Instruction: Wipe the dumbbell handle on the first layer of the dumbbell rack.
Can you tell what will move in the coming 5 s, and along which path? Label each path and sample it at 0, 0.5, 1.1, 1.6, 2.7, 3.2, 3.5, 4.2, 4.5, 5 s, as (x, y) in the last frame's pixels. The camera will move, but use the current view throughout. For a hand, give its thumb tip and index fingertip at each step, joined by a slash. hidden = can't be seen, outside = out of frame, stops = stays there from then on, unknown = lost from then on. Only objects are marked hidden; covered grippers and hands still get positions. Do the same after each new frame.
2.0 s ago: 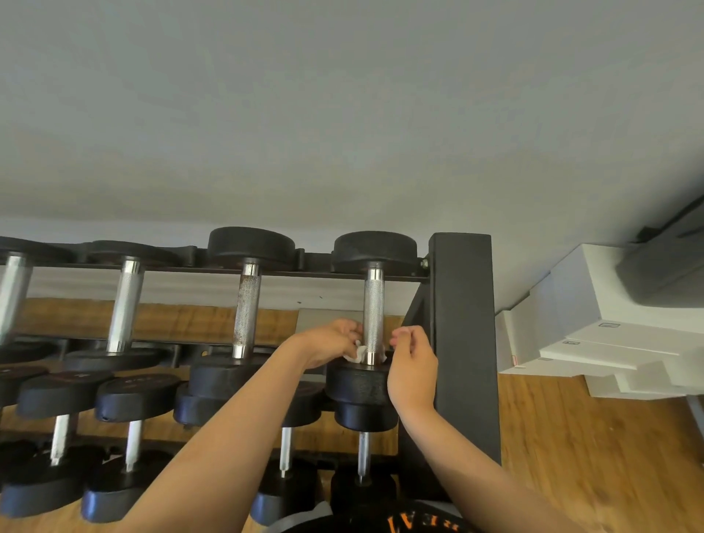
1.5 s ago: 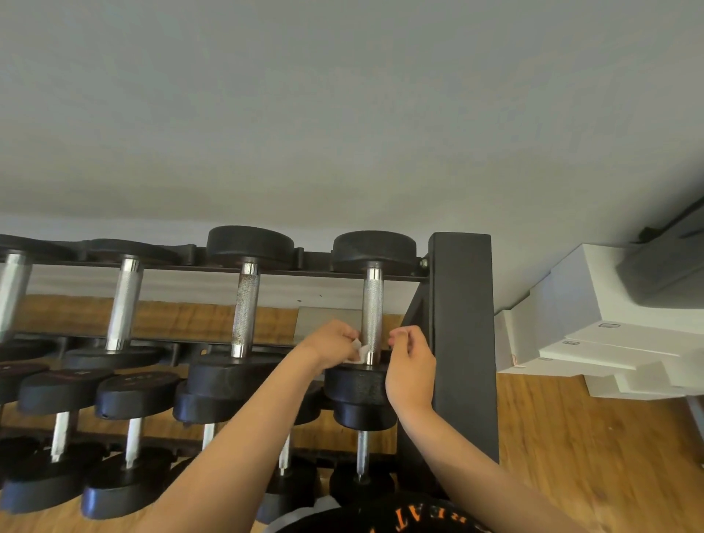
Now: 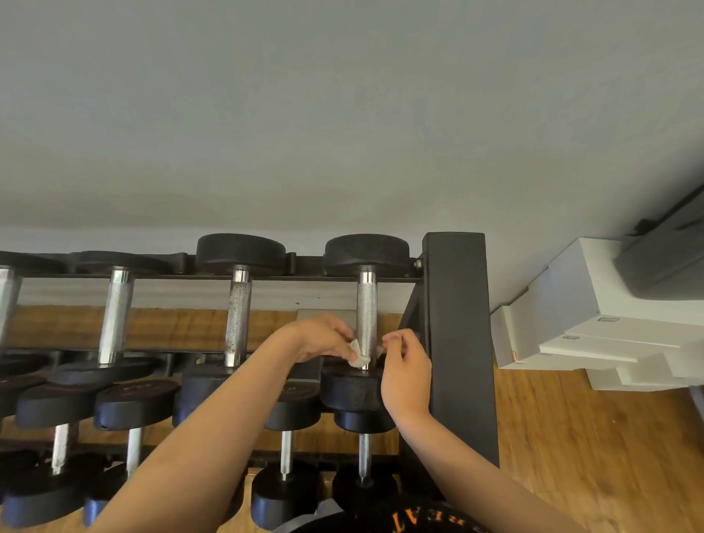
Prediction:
crumpled white wipe: (357, 355) (361, 358) (360, 356) (357, 329) (354, 329) (357, 303) (357, 297) (359, 279) stops
left hand: (354, 362)/(360, 349) (359, 368)/(362, 359) (357, 362)/(363, 353) (355, 336)/(359, 324) (355, 332)/(357, 324) (355, 308)/(357, 297) (356, 299)/(359, 292) (359, 279)/(362, 281) (356, 278)/(366, 281) (355, 276)/(357, 286)

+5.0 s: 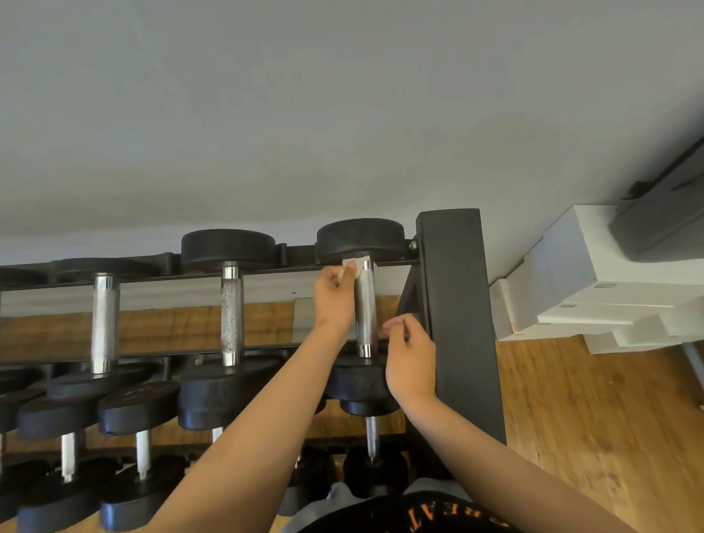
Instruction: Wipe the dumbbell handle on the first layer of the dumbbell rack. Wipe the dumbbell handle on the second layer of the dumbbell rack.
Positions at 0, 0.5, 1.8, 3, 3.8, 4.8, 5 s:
crumpled white wipe: (353, 267) (354, 291) (230, 411) outside outside outside outside
left hand: (350, 263)/(352, 274) (356, 290)/(352, 298) (235, 412)/(218, 441) outside outside outside outside
right hand: (397, 321)/(383, 331) (399, 321)/(388, 332) (372, 406)/(365, 403) outside outside outside outside

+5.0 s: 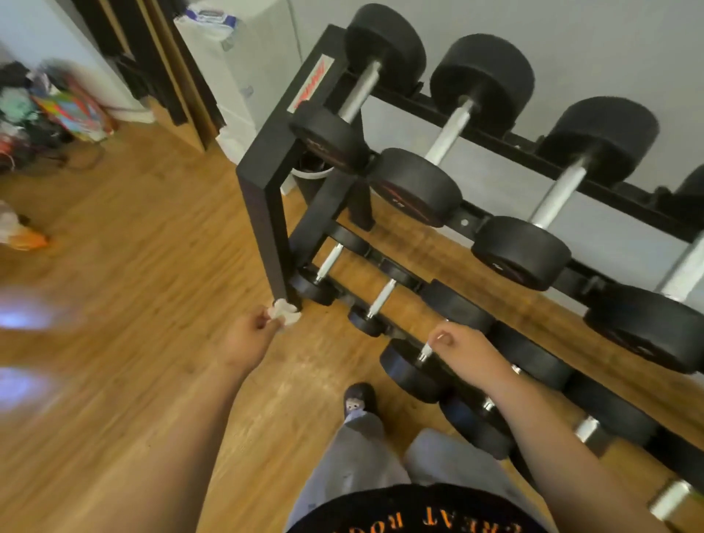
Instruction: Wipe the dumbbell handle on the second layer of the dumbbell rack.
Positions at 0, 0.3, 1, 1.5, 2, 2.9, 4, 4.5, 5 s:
crumpled white wipe: (284, 313) (278, 319) (299, 302) (301, 292) (298, 281) (311, 282) (312, 284) (296, 277) (307, 277)
left hand: (278, 318)/(276, 327) (273, 330)/(268, 333) (297, 307)/(293, 306) (305, 301)/(307, 293) (299, 289)/(300, 281) (308, 288)/(313, 281) (305, 295)/(309, 286) (293, 288)/(297, 284) (299, 286)/(304, 279)
right hand: (432, 339)/(426, 346) (377, 332)/(372, 339) (320, 294)/(317, 289) (320, 285)/(313, 282) (318, 282)/(312, 281) (311, 290)/(310, 282) (310, 304)/(322, 285) (312, 305)/(330, 285) (309, 300)/(330, 284)

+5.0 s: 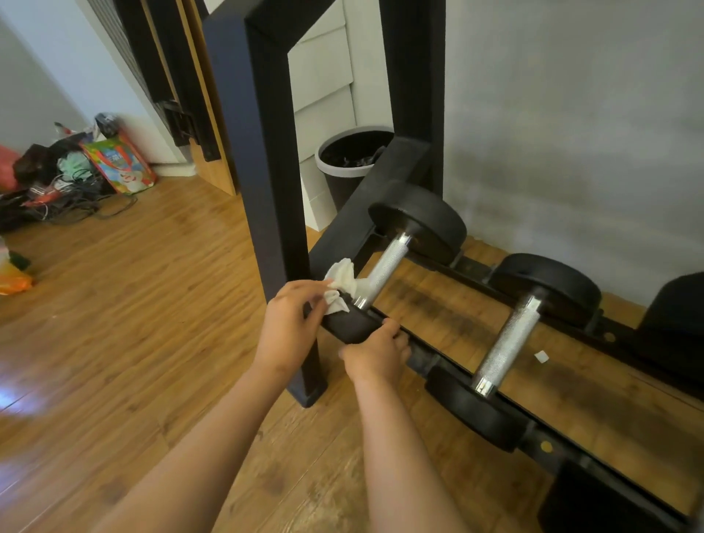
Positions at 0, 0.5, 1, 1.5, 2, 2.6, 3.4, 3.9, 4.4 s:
crumpled white wipe: (341, 285) (400, 174) (380, 182) (379, 182) (385, 200) (363, 266) (413, 244) (414, 245) (410, 241)
left hand: (323, 303)/(333, 287) (387, 184)/(393, 168) (370, 197)/(384, 197) (365, 198)/(378, 198) (376, 210)/(384, 202) (355, 249)/(365, 244) (355, 272)/(357, 288) stops
right hand: (343, 345)/(388, 315) (352, 326)/(364, 287) (404, 253)/(456, 208) (404, 253)/(457, 206) (409, 250)/(437, 206) (367, 254)/(366, 258) (414, 249)/(414, 243) (413, 251)/(408, 249) (411, 245)/(408, 243)

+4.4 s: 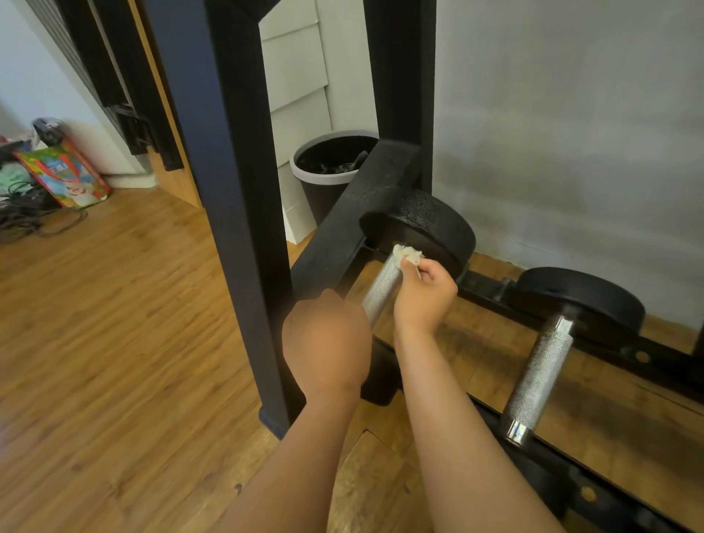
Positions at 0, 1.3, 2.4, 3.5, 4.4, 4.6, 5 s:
crumpled white wipe: (408, 257) (385, 252) (414, 260) (403, 278) (403, 281) (402, 277) (397, 285)
left hand: (345, 300)/(351, 318) (344, 302)/(352, 318) (343, 302)/(351, 319) (344, 313)/(323, 294) (335, 312)/(305, 295) stops
right hand: (409, 262)/(405, 260) (392, 256)/(395, 249) (411, 265)/(403, 264) (403, 285)/(395, 283) (399, 280)/(398, 278) (399, 277)/(396, 279) (395, 278)/(392, 281)

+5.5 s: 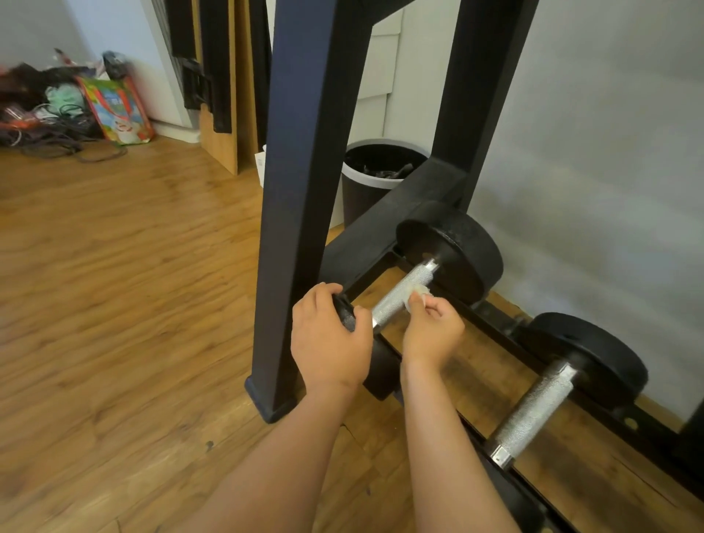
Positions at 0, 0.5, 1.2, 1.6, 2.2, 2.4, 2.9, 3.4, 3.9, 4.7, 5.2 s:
crumpled white wipe: (417, 297) (412, 306) (385, 332) (379, 333) (366, 312) (370, 311) (387, 292) (399, 284) (417, 272) (366, 303) (368, 314)
right hand: (419, 297)/(414, 298) (409, 306)/(409, 302) (381, 328)/(383, 331) (379, 323)/(381, 323) (373, 318)/(359, 308) (375, 324)/(360, 313) (390, 302)/(378, 288) (402, 308)/(396, 282) (414, 292)/(411, 271) (367, 321)/(356, 313) (365, 305)/(370, 319)

